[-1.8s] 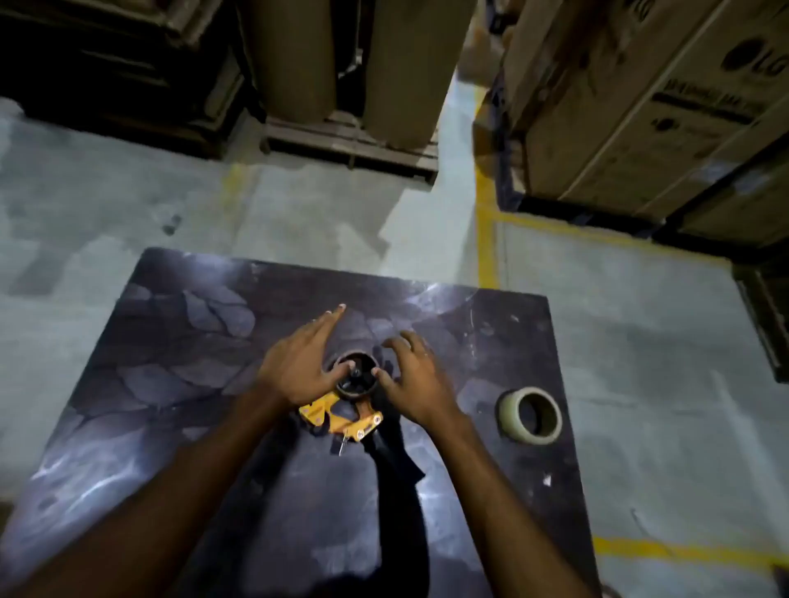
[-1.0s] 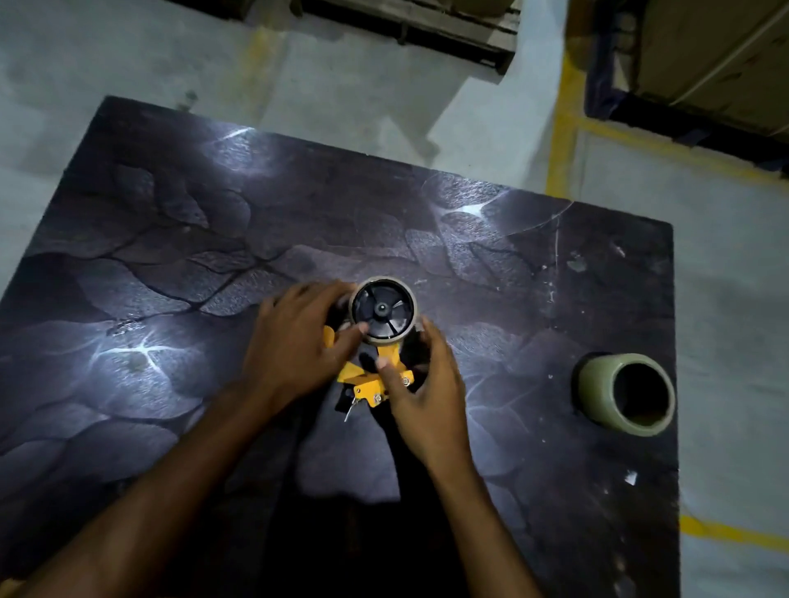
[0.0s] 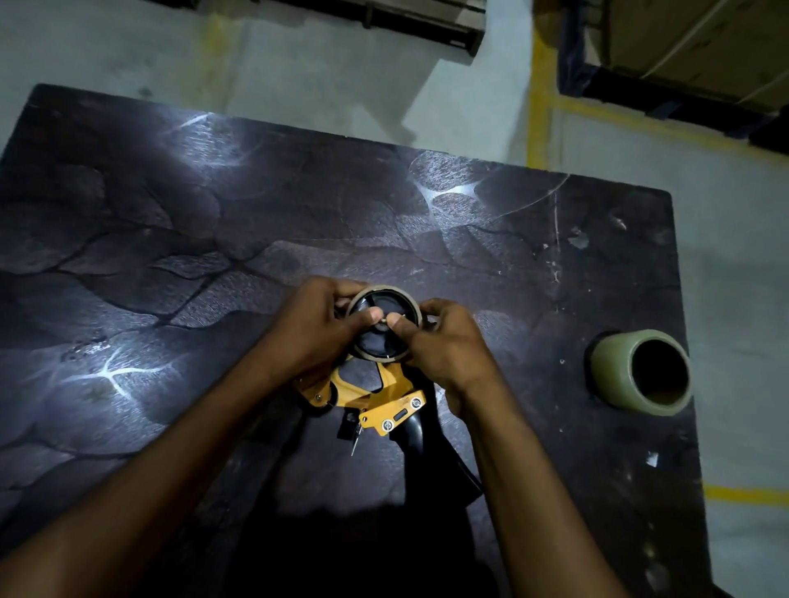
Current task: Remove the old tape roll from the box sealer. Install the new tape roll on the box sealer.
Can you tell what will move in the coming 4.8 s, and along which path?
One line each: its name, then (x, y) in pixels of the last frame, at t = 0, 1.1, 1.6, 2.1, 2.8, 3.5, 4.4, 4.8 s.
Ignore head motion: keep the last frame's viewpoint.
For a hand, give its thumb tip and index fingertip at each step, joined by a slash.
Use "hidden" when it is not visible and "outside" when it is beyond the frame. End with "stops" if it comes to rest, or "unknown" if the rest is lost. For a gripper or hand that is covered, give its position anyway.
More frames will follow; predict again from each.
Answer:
yellow and black tape dispenser: (390, 397) (375, 398) (387, 399) (401, 394) (447, 422) (487, 453) (482, 451) (477, 455)
nearly empty cardboard tape roll: (383, 323) (376, 324) (380, 328) (473, 274) stops
full clear yellowish tape roll: (642, 371) (642, 371) (642, 371) (642, 371) (642, 371) (643, 372) (516, 352) (484, 358)
left hand: (375, 311)/(386, 297) (366, 314)/(370, 290) (362, 304)/(354, 278) (388, 303)/(382, 286) (454, 330)/(444, 310) (500, 351)/(481, 326) (453, 328)/(456, 315) (450, 348)/(450, 316)
right hand: (381, 315)/(392, 322) (386, 316)/(406, 304) (414, 287)/(414, 287) (502, 273)/(508, 271) (562, 413)/(557, 428) (675, 383)/(684, 387) (551, 331)/(547, 317) (518, 338)/(501, 321)

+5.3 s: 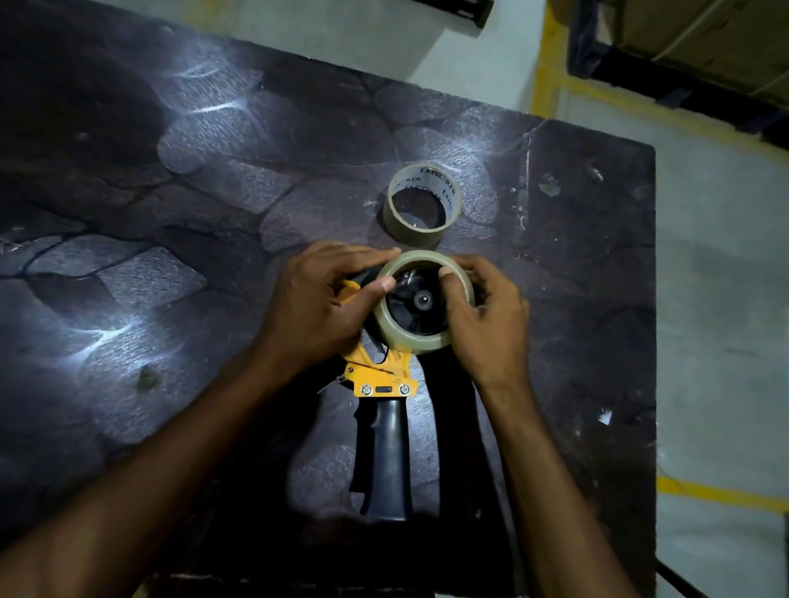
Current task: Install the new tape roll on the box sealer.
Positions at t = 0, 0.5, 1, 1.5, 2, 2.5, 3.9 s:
full clear yellowish tape roll: (423, 300) (420, 303) (420, 304) (419, 302) (418, 302) (419, 301) (408, 308)
left hand: (385, 277)/(390, 246) (382, 288)/(386, 258) (388, 317)/(382, 273) (391, 327)/(370, 299) (391, 356)/(357, 336) (360, 336)/(351, 327) (357, 357)/(349, 350)
right hand: (452, 271)/(440, 264) (450, 279)/(441, 280) (446, 274)/(439, 275) (446, 273)/(445, 285) (447, 277)/(448, 295) (449, 273)/(439, 271) (441, 296)/(426, 260)

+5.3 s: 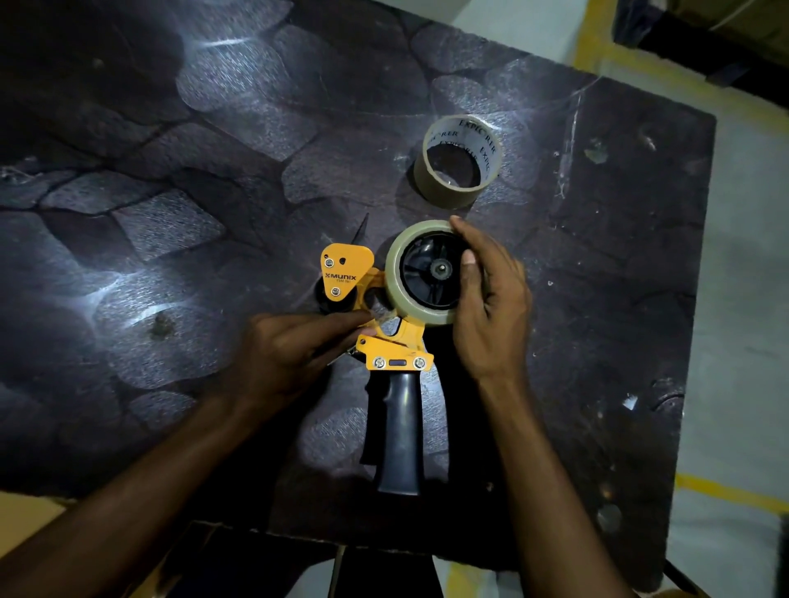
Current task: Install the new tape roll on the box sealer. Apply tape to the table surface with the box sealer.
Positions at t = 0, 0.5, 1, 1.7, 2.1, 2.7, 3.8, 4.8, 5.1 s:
yellow and black tape dispenser: (394, 345) (398, 345) (398, 343) (387, 342) (387, 340) (364, 327) (365, 324) (368, 320) (379, 314)
full clear yellowish tape roll: (434, 271) (436, 270) (434, 268) (412, 260) (417, 261) (413, 257) (415, 259) (416, 261) (436, 260)
right hand: (470, 256)/(458, 219) (390, 332)/(472, 233) (387, 343)/(480, 232) (394, 323)/(468, 254) (373, 337)/(488, 263) (353, 313)/(478, 266) (353, 312)/(477, 265) (344, 358)/(332, 377) (343, 343)/(355, 375)

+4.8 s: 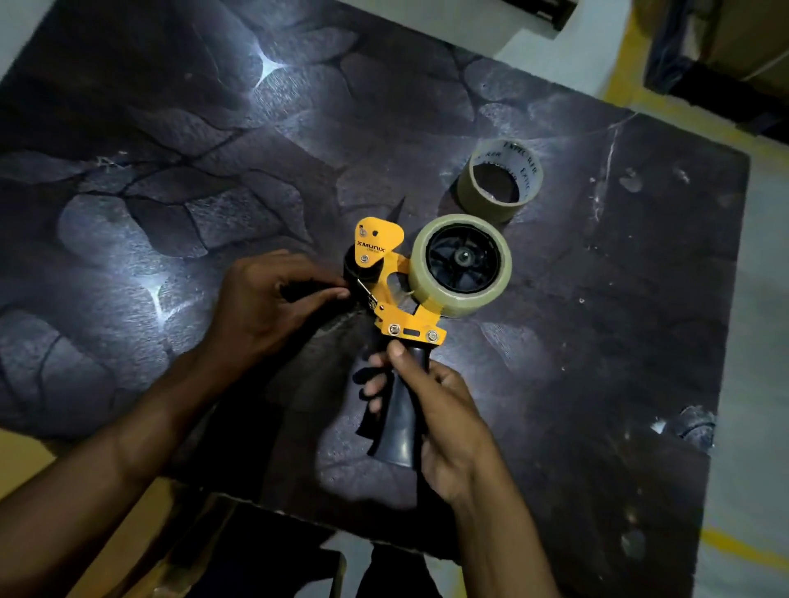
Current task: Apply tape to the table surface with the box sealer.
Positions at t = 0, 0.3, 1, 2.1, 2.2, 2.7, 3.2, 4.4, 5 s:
yellow and black tape dispenser: (409, 316) (421, 310) (447, 329) (439, 339) (438, 340) (425, 355) (429, 351) (516, 532) outside
full clear yellowish tape roll: (460, 264) (480, 263) (514, 257) (498, 265) (500, 265) (476, 271) (484, 270) (569, 449) (596, 530)
left hand: (345, 290)/(343, 282) (327, 281)/(325, 276) (330, 290)/(344, 271) (348, 307)/(346, 255) (349, 310)/(345, 256) (352, 346)/(364, 269) (345, 364)/(371, 266) (395, 511)/(445, 390) outside/(468, 466)
right hand: (386, 347)/(370, 367) (385, 334)/(394, 365) (411, 364)/(434, 387) (391, 400)/(433, 405) (387, 406)/(438, 406) (397, 388)/(409, 409) (404, 388)/(408, 409) (487, 575)/outside outside

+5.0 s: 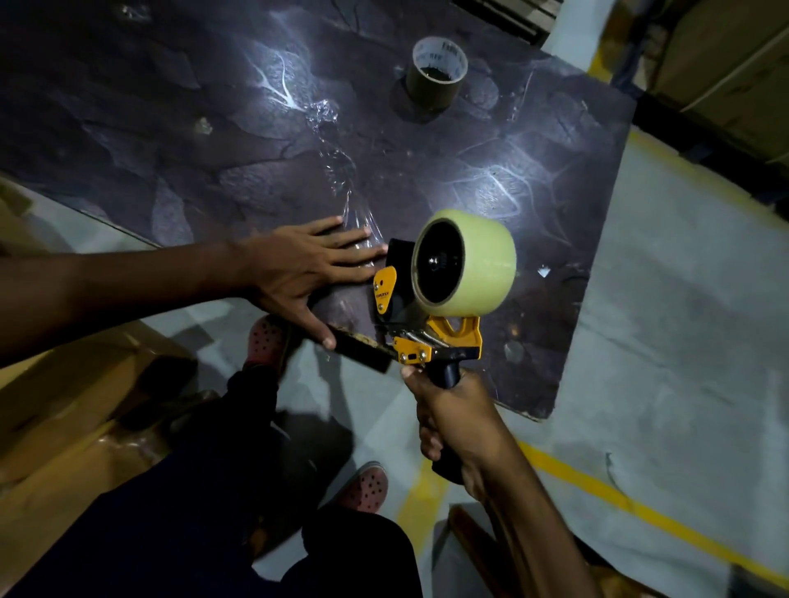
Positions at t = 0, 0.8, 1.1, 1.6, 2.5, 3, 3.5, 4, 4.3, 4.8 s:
yellow and black tape dispenser: (425, 338) (453, 420) (465, 449) (460, 460) (441, 469) (437, 472) (431, 477) (433, 515) (479, 468) (531, 221)
full clear yellowish tape roll: (462, 264) (501, 352) (514, 385) (508, 394) (489, 406) (487, 410) (470, 412) (493, 461) (558, 417) (586, 216)
left hand: (340, 345)/(385, 263) (347, 408)/(408, 311) (351, 427)/(417, 329) (353, 429)/(419, 334) (353, 431)/(421, 336) (351, 435)/(418, 336) (353, 440)/(422, 340) (358, 446)/(424, 340) (377, 430)/(436, 343) (428, 261)/(431, 178)
right hand: (406, 375)/(421, 395) (424, 455)/(459, 491) (429, 486)/(457, 519) (425, 499)/(452, 534) (409, 503)/(433, 543) (401, 501)/(421, 539) (401, 508)/(418, 545) (392, 543)/(411, 586) (440, 494)/(445, 540) (524, 236)/(497, 252)

